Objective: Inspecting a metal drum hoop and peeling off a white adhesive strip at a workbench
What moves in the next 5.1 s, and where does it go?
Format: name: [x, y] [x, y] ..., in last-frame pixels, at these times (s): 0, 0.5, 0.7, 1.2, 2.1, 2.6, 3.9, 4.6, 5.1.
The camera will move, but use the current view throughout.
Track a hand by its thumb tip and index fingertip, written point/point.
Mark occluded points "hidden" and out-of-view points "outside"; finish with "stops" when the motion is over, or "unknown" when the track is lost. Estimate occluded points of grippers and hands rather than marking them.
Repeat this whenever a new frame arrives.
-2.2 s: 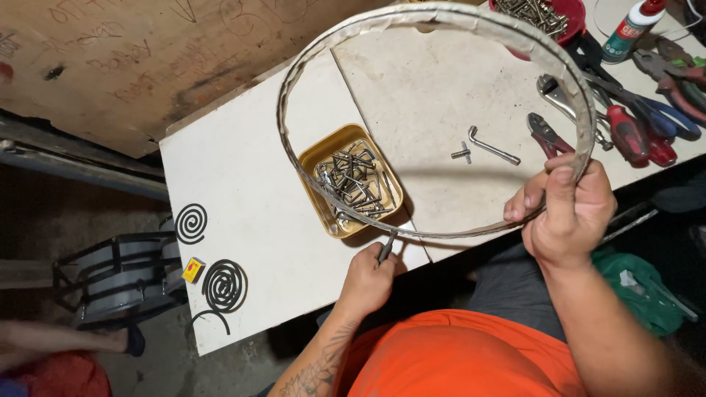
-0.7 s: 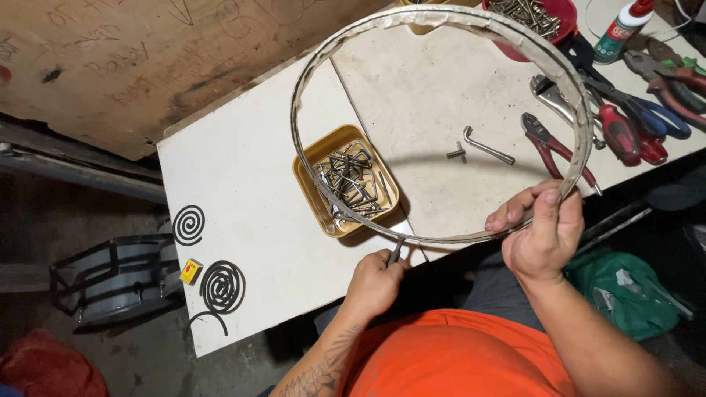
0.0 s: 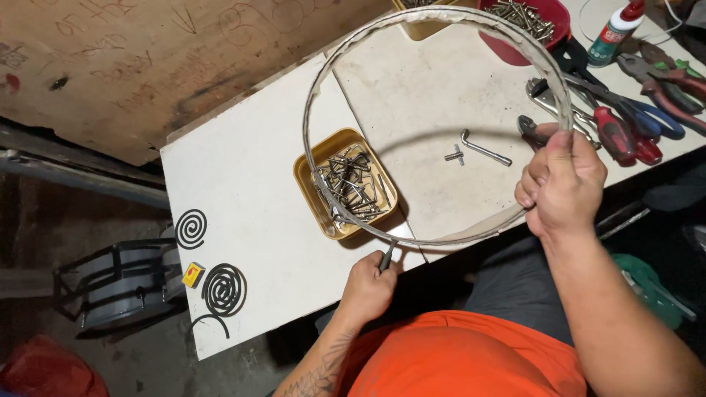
metal drum hoop with white strip: [438, 126] [466, 113] [462, 114] [458, 113] [450, 111] [453, 111] [551, 91] [478, 116] [480, 117]
small dark cutting pliers: [386, 260] [396, 259] [398, 254] [400, 247] [398, 253] [406, 250] [432, 220] [439, 204] [439, 204]
left hand: [392, 265]/[385, 279] [398, 273]/[410, 270] [400, 267]/[412, 264] [405, 254]/[399, 267] [401, 265]/[410, 267] [413, 258]/[417, 265] [442, 234]/[435, 233] [411, 59]/[416, 32] [353, 64]/[353, 54]
right hand: [564, 131]/[542, 135] [581, 144]/[556, 151] [580, 148]/[553, 152] [577, 160]/[556, 159] [571, 144]/[549, 149] [570, 152]/[548, 155] [645, 130]/[629, 128] [602, 166]/[605, 136] [641, 149]/[625, 141]

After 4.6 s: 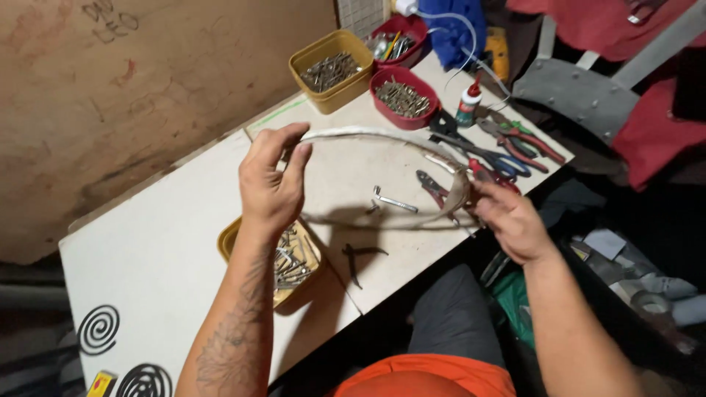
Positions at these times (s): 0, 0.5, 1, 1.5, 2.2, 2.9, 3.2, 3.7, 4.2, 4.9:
metal drum hoop with white strip: [375, 179] [377, 180] [374, 205] [359, 202] [365, 225] [350, 209] [349, 212] [349, 198] [347, 195] [362, 183]
left hand: [307, 142]/[307, 122] [261, 146]/[260, 138] [263, 176]/[264, 171] [247, 184]/[249, 180] [253, 196]/[256, 193] [241, 208]/[247, 207] [243, 213]/[249, 212] [252, 217]/[254, 219] [249, 219]/[251, 221] [263, 210]/[261, 209]
right hand: [480, 205]/[477, 182] [498, 192]/[486, 186] [490, 190]/[477, 186] [472, 223]/[464, 207] [475, 254]/[461, 233] [451, 250]/[444, 230] [453, 246]/[441, 225] [438, 263]/[437, 234] [435, 256]/[433, 227] [450, 264]/[441, 227]

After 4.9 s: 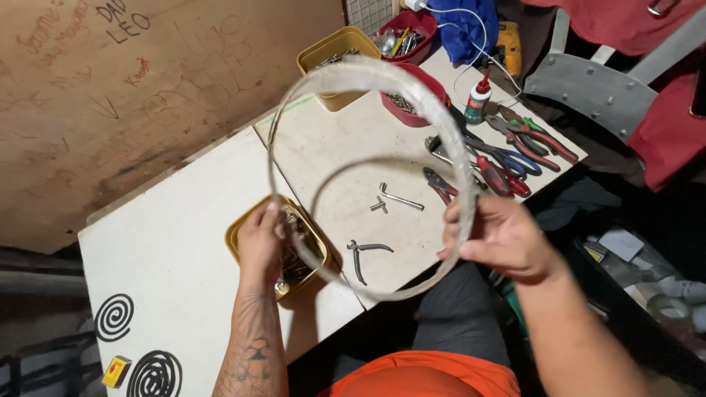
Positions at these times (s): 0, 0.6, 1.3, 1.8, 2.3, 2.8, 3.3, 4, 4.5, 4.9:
metal drum hoop with white strip: [371, 180] [385, 177] [367, 181] [357, 182] [358, 183] [403, 198] [431, 201] [368, 208] [373, 217] [396, 227]
left hand: [274, 205]/[272, 204] [441, 181]/[432, 180] [418, 182]/[410, 192] [409, 189]/[411, 204] [404, 177]/[404, 194] [357, 181]/[363, 184] [281, 284]/[261, 274] [260, 231]/[270, 224] [288, 225]/[299, 219] [325, 215]/[335, 214]
right hand: [456, 262]/[449, 225] [439, 228]/[435, 190] [428, 201]/[425, 190] [418, 196]/[415, 186] [421, 216]/[423, 182] [490, 196]/[495, 179] [533, 193]/[530, 186] [461, 174]/[468, 155] [312, 208]/[315, 221] [333, 208]/[337, 225]

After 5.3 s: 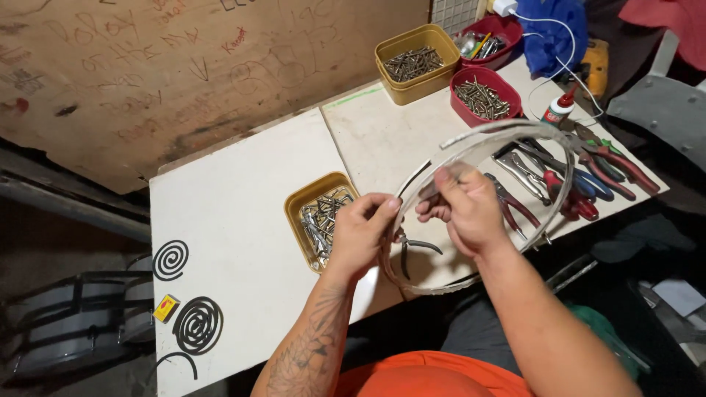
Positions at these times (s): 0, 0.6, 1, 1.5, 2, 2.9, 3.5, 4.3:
metal drum hoop with white strip: [478, 206] [442, 183] [437, 180] [450, 173] [437, 167] [444, 168] [451, 171] [433, 186]
left hand: [397, 203]/[397, 203] [364, 215]/[367, 208] [399, 224]/[392, 207] [409, 251]/[405, 233] [409, 241]/[411, 221] [406, 243]/[401, 216] [410, 257]/[410, 246] [384, 239]/[387, 228]
right hand: [440, 169]/[436, 186] [422, 150]/[414, 163] [421, 157]/[419, 160] [471, 128]/[462, 129] [407, 230]/[412, 210] [421, 176]/[423, 174] [442, 147]/[442, 150] [465, 144]/[461, 143]

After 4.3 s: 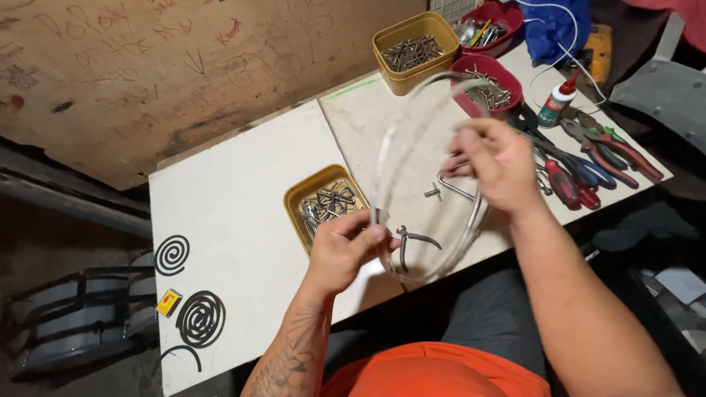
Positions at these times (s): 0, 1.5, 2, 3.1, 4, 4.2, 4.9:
metal drum hoop with white strip: [432, 176] [399, 203] [408, 182] [429, 158] [428, 159] [430, 160] [437, 164]
small dark cutting pliers: [410, 243] [410, 243] [410, 243] [380, 299] [390, 287] stops
left hand: [384, 230]/[387, 219] [346, 251]/[331, 239] [402, 277]/[393, 271] [386, 313]/[402, 298] [398, 297]/[400, 308] [398, 296]/[387, 312] [395, 293]/[384, 308]
right hand: [464, 133]/[460, 132] [474, 238]/[481, 235] [483, 212]/[486, 197] [540, 167]/[517, 179] [539, 178]/[515, 190] [541, 185]/[516, 197] [543, 186]/[522, 199]

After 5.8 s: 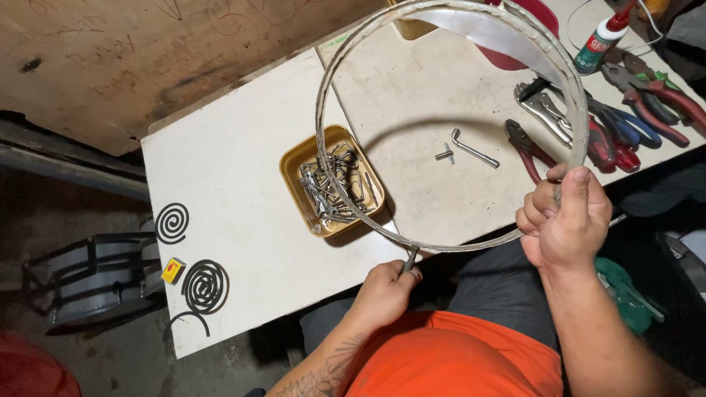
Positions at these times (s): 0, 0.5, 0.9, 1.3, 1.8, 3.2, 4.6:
metal drum hoop with white strip: [451, 125] [452, 126] [466, 118] [469, 114] [447, 142] [414, 181] [406, 175]
small dark cutting pliers: [409, 264] [408, 265] [398, 256] [389, 241] [382, 240] stops
left hand: [414, 272]/[405, 289] [411, 271]/[399, 285] [397, 264]/[390, 281] [391, 247]/[379, 230] [340, 185]/[341, 176] [361, 213]/[354, 202] [350, 214]/[342, 204]
right hand: [581, 167]/[554, 178] [578, 161]/[551, 177] [600, 163]/[569, 174] [607, 151]/[577, 166] [568, 153]/[541, 155] [350, 194]/[352, 191] [344, 177]/[344, 180]

